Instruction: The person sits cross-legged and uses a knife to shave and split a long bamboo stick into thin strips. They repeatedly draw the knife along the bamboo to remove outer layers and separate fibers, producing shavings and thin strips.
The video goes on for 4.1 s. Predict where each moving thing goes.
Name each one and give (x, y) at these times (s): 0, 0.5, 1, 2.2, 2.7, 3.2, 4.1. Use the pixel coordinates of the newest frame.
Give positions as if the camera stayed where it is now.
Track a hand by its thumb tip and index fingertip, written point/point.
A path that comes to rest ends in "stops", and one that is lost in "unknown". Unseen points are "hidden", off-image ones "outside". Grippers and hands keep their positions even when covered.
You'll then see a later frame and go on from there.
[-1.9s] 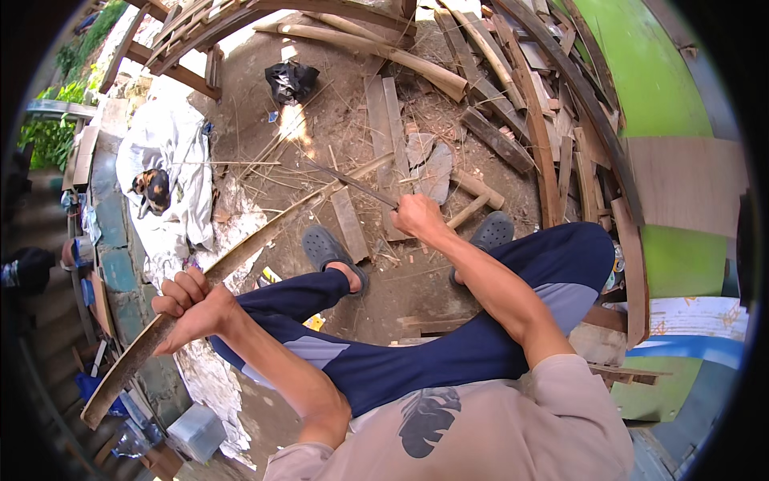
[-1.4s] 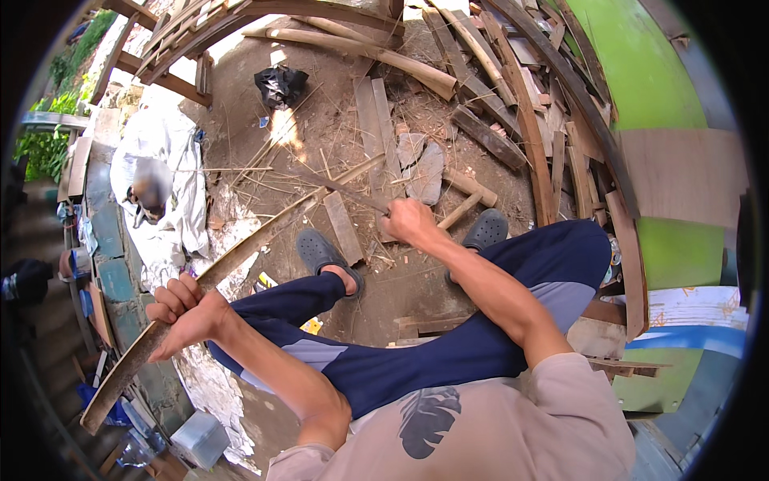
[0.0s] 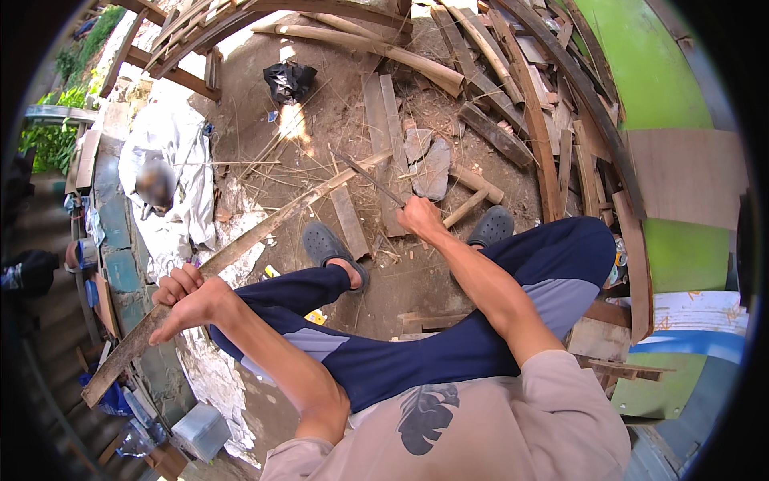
long bamboo strip: (246, 242) (247, 244) (238, 249) (232, 269) (231, 257) (230, 253) (242, 242)
machete with wooden handle: (379, 185) (377, 192) (409, 180) (385, 202) (408, 197) (408, 204) (462, 100)
left hand: (150, 350)/(172, 302) (154, 354)/(175, 304) (154, 352)/(174, 302) (143, 362)/(165, 315) (133, 351)/(159, 306) (132, 348)/(158, 300) (155, 357)/(167, 321)
right hand: (398, 212)/(408, 213) (405, 217)/(415, 216) (430, 210)/(432, 209) (408, 222)/(415, 220) (423, 220)/(428, 222) (426, 231)/(430, 229) (445, 151)/(451, 165)

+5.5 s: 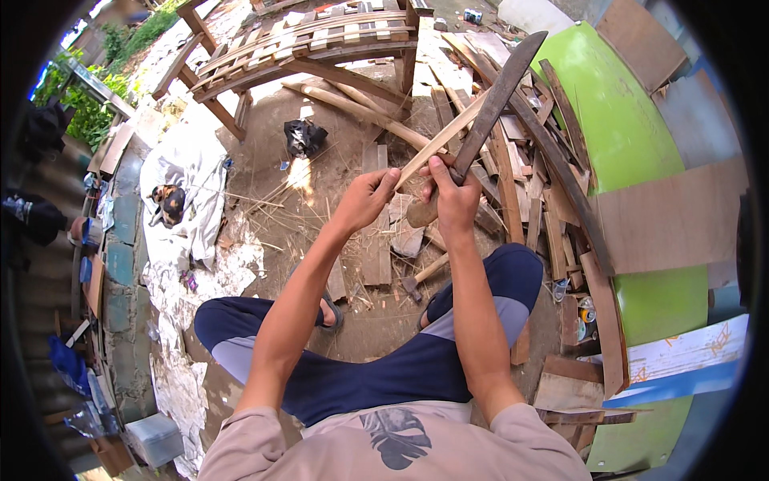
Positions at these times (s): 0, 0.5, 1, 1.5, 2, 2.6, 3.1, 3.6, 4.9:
long bamboo strip: (402, 176) (409, 169) (381, 200) (320, 160) (317, 260) (337, 276) (336, 276) (335, 280) (332, 284)
machete with wooden handle: (487, 118) (499, 128) (508, 145) (502, 138) (335, 197) (353, 221) (349, 229) (351, 230) (370, 208)
left hand: (398, 172)/(398, 194) (405, 167)/(404, 200) (383, 210)/(368, 233) (325, 167)/(314, 179) (341, 217)/(349, 225) (361, 236)/(359, 246) (356, 239)/(355, 249) (357, 243)/(356, 253) (355, 255)/(356, 260)
right hand: (435, 158)/(431, 159) (439, 154)/(443, 159) (451, 154)/(465, 164) (469, 153)/(463, 174) (362, 226)/(389, 228) (379, 234)/(408, 233) (371, 242)/(401, 239) (374, 239)/(402, 236) (392, 223)/(416, 224)

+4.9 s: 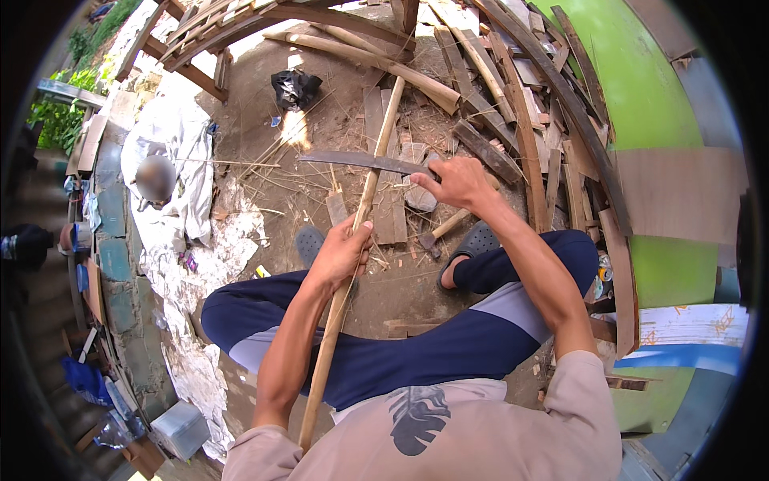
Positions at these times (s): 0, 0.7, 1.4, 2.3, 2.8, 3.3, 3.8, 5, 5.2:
long bamboo strip: (350, 259) (356, 246) (351, 241) (359, 253) (359, 248) (356, 254) (359, 250) stops
machete with wooden handle: (384, 164) (423, 123) (416, 108) (367, 185) (375, 181) (386, 177) (405, 135) (464, 67) (388, 169)
left hand: (374, 223)/(374, 228) (376, 225)/(380, 230) (361, 196)/(373, 202) (365, 208)/(374, 215) (363, 208)/(366, 200) (368, 213)/(370, 199) (368, 216)/(370, 198) (367, 224)/(374, 209) (359, 221)/(371, 209)
right hand: (413, 180)/(438, 179) (456, 143)/(484, 145) (414, 175)/(419, 186) (421, 202)/(431, 196) (427, 185)/(437, 183) (441, 173)/(454, 172) (457, 158)/(468, 155) (496, 116)/(503, 116) (441, 183)/(454, 178)

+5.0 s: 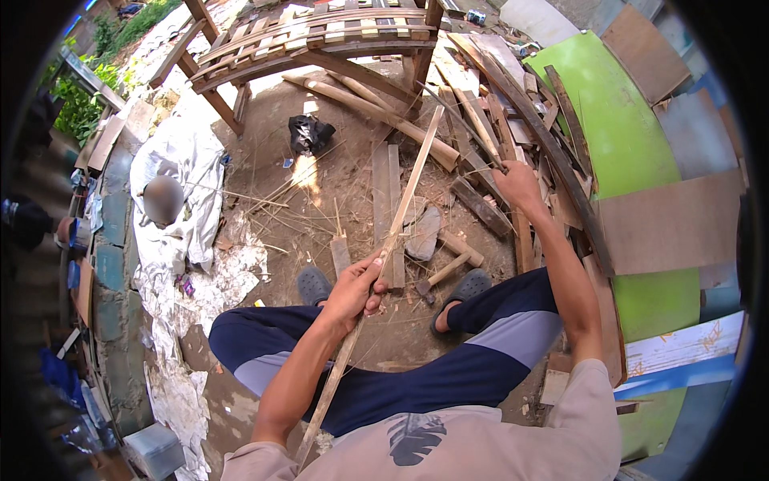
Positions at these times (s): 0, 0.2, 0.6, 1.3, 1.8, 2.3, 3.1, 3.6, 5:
long bamboo strip: (370, 285) (366, 282) (366, 288) (368, 287) (369, 291) (350, 295) (358, 293) (357, 301) (362, 305)
machete with wooden handle: (469, 129) (399, 215) (421, 174) (443, 166) (449, 154) (453, 143) (412, 202) (413, 198) (396, 216)
left hand: (381, 261)/(386, 249) (373, 258)/(383, 249) (373, 264)/(383, 255) (373, 271)/(382, 261) (372, 280)/(382, 271) (352, 285)/(368, 276) (365, 286)/(381, 277) (362, 292)/(377, 282) (368, 298)/(384, 288)
right hand: (493, 173)/(498, 173) (445, 230)/(456, 226) (454, 204)/(464, 200) (472, 195)/(477, 192) (483, 185)/(488, 180) (483, 180)/(492, 180) (449, 211)/(454, 208) (443, 214)/(450, 210) (440, 222)/(449, 219)

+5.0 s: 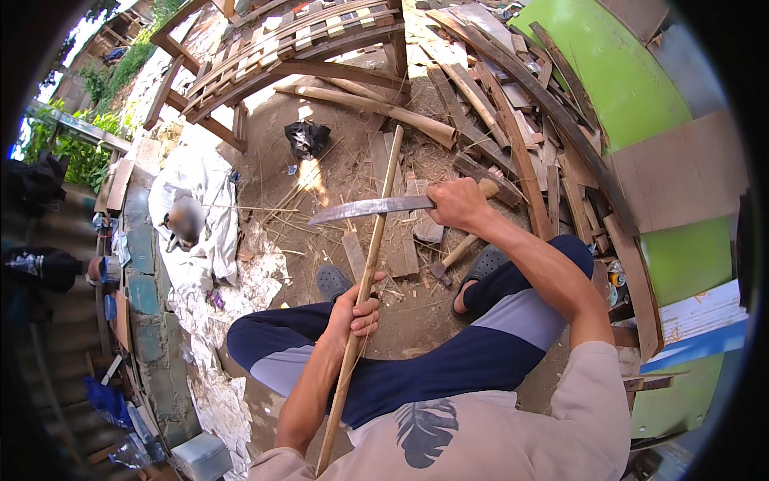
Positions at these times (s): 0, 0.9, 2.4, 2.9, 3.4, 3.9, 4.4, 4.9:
long bamboo strip: (363, 296) (351, 288) (364, 295) (337, 286) (377, 272) (379, 265) (363, 274) (358, 280)
machete with wooden handle: (390, 204) (428, 122) (404, 177) (432, 110) (453, 118) (410, 129) (381, 192) (385, 206)
left hand: (368, 289)/(384, 277) (349, 284)/(366, 276) (361, 299)/(373, 295) (334, 257)/(366, 265) (382, 228)/(407, 248) (378, 229)/(384, 264) (358, 238)/(368, 268) (356, 250)/(364, 280)
right hand: (435, 203)/(445, 198) (461, 160)/(468, 159) (455, 179)/(459, 176) (429, 145)/(435, 161) (430, 147)/(435, 153) (426, 174)/(436, 178) (427, 205)/(436, 200) (428, 213)/(438, 208)

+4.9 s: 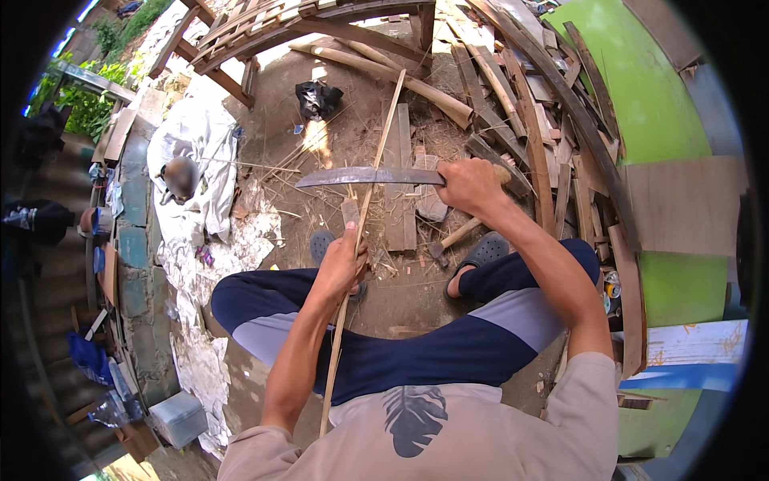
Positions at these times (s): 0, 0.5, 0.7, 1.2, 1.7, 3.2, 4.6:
long bamboo strip: (353, 250) (351, 257) (351, 257) (356, 256) (351, 282) (248, 159) (340, 210)
machete with wooden handle: (390, 176) (404, 158) (394, 187) (387, 190) (438, 117) (396, 95) (370, 196)
left hand: (355, 218)/(360, 251) (350, 235)/(357, 269) (348, 231)/(355, 265) (352, 237)/(361, 271) (350, 261)/(353, 299) (265, 157)/(270, 144) (273, 224)/(335, 231)
right hand: (435, 189)/(446, 185) (452, 175)/(459, 172) (441, 186)/(448, 182) (440, 194)/(445, 190) (475, 148)/(482, 145) (402, 156)/(408, 156) (408, 165)/(395, 161)

